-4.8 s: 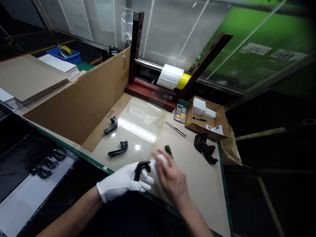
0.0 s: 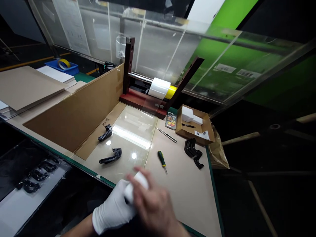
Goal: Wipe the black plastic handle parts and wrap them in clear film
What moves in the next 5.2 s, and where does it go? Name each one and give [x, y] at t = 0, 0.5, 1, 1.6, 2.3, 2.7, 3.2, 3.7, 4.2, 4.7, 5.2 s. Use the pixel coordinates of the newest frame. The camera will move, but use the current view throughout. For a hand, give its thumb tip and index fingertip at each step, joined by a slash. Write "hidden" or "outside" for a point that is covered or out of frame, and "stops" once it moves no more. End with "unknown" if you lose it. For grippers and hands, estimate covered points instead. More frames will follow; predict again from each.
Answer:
white sponge pad: [136, 187] [163, 198] [155, 210] [160, 178] [140, 189] [145, 174] [140, 171] [142, 179] [135, 191] [135, 187] [157, 226]
black plastic handle: hidden [138, 195] [143, 200] [148, 189] [152, 179] [141, 177] [131, 176] [128, 181] [140, 174] [130, 178] [131, 180]
left hand: [141, 193]/[135, 202] [134, 206]/[132, 208] [136, 212]/[134, 215] [157, 198]/[161, 194] [147, 193]/[150, 188] unknown
right hand: [142, 182]/[135, 168] [152, 175]/[140, 176] [147, 182]/[135, 185] [159, 179]/[151, 166] [149, 175]/[141, 165] [151, 168]/[144, 161] [141, 167]/[135, 161] [153, 167]/[148, 156] [147, 172]/[142, 158] [143, 171]/[141, 158] [144, 201]/[135, 193]

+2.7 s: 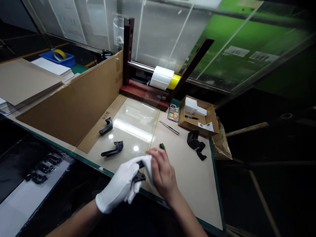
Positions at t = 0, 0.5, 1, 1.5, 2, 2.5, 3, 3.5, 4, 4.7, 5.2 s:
white sponge pad: [148, 168] [142, 165] [144, 173] [137, 184] [137, 180] [160, 218] [144, 175] [139, 184] [136, 188] [207, 160] [157, 191]
black plastic handle: [143, 171] [132, 169] [130, 174] [142, 168] [132, 172] [133, 174] [135, 177] hidden hidden [117, 150] [114, 153]
black plastic handle: [201, 153] [201, 153] [201, 153] [201, 153] [201, 153] [201, 153] [201, 153] [201, 153] [201, 153] [205, 154] [163, 168]
right hand: [153, 162]/[146, 155] [143, 161]/[137, 155] [155, 160]/[150, 150] [149, 165]/[144, 152] [145, 164]/[143, 151] [146, 193]/[137, 186] [142, 170]/[135, 162] [144, 168]/[136, 165] [146, 162]/[138, 157] [199, 160]/[207, 157] [158, 187]/[169, 176]

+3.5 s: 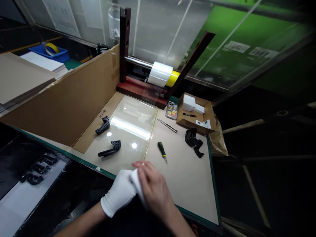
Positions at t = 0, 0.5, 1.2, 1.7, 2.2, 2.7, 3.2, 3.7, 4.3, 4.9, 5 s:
white sponge pad: [138, 184] [134, 189] [205, 157] [156, 190] [149, 173] [136, 188] [167, 175] [162, 168] [143, 182] [142, 175] [141, 167]
black plastic handle: [198, 151] [198, 151] [199, 151] [156, 169] [143, 180] [149, 170] [138, 188] [141, 183] [152, 168] [136, 179] [132, 168]
right hand: [143, 168]/[134, 164] [144, 162]/[136, 157] [197, 157]/[205, 154] [157, 186]/[168, 174] [147, 171]/[137, 165] [141, 169]/[133, 165] [167, 156]/[158, 155] [163, 162]/[155, 159] [150, 166]/[142, 156] [146, 166]/[142, 156] [136, 170]/[133, 158]

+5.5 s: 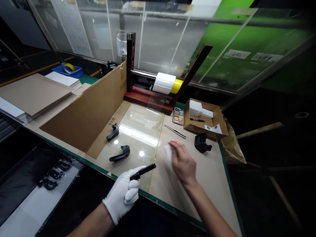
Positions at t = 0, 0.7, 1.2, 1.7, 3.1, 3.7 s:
white sponge pad: [168, 155] [147, 183] [151, 174] [167, 223] [150, 173] [158, 209]
black plastic handle: [143, 171] [138, 171] [142, 172] [139, 176] [140, 184] [115, 155]
left hand: [140, 181]/[144, 170] [143, 167]/[149, 168] [144, 165]/[148, 168] [145, 166]/[146, 175] [149, 184]/[140, 193] [121, 158]/[115, 164]
right hand: [163, 156]/[158, 151] [157, 167]/[152, 155] [153, 167]/[150, 155] [152, 190]/[144, 183] [155, 164]/[149, 160] [158, 188]/[151, 186]

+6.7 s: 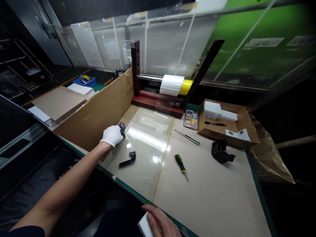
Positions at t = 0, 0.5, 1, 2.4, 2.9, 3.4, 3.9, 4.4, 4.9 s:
white sponge pad: hidden [145, 228] hidden hidden [236, 156] [204, 165] [163, 176] [186, 161] [169, 178]
black plastic handle: [122, 130] [124, 145] [123, 144] [119, 143] [119, 149] stops
black plastic handle: [226, 157] [226, 157] [226, 157] [226, 157] [228, 155] [208, 164] [183, 175] [152, 188] [151, 189]
left hand: [122, 136]/[120, 135] [124, 151]/[122, 152] [124, 148]/[122, 150] [119, 137]/[117, 141] [132, 177]/[133, 177] unknown

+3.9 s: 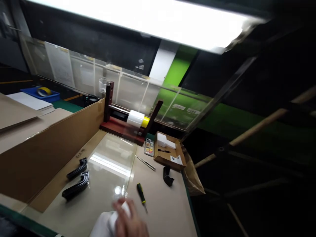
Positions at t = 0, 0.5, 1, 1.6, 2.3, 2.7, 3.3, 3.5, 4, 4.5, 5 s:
white sponge pad: [122, 212] [143, 190] [128, 213] [114, 236] [121, 220] outside [117, 233] outside outside outside [121, 217]
black plastic handle: [141, 204] [109, 233] [106, 236] [123, 218] [108, 224] [100, 235] [106, 232] [118, 224] [118, 222] [107, 226] [109, 229]
left hand: [122, 200]/[124, 200] [116, 220]/[117, 211] outside outside/[122, 236] [111, 215]/[118, 217] [107, 226]/[108, 225] [110, 224]/[116, 219] [111, 222]/[116, 221] [110, 219]/[114, 219] [117, 219]/[117, 229] outside/[123, 236]
right hand: [124, 210]/[118, 197] [141, 187]/[137, 181] [131, 205]/[126, 199] [126, 221]/[118, 204] [123, 213]/[118, 200] [119, 214]/[113, 202] [126, 222]/[120, 203] [125, 222]/[120, 203] [122, 219]/[118, 200] outside/[114, 229] [118, 220]/[111, 207]

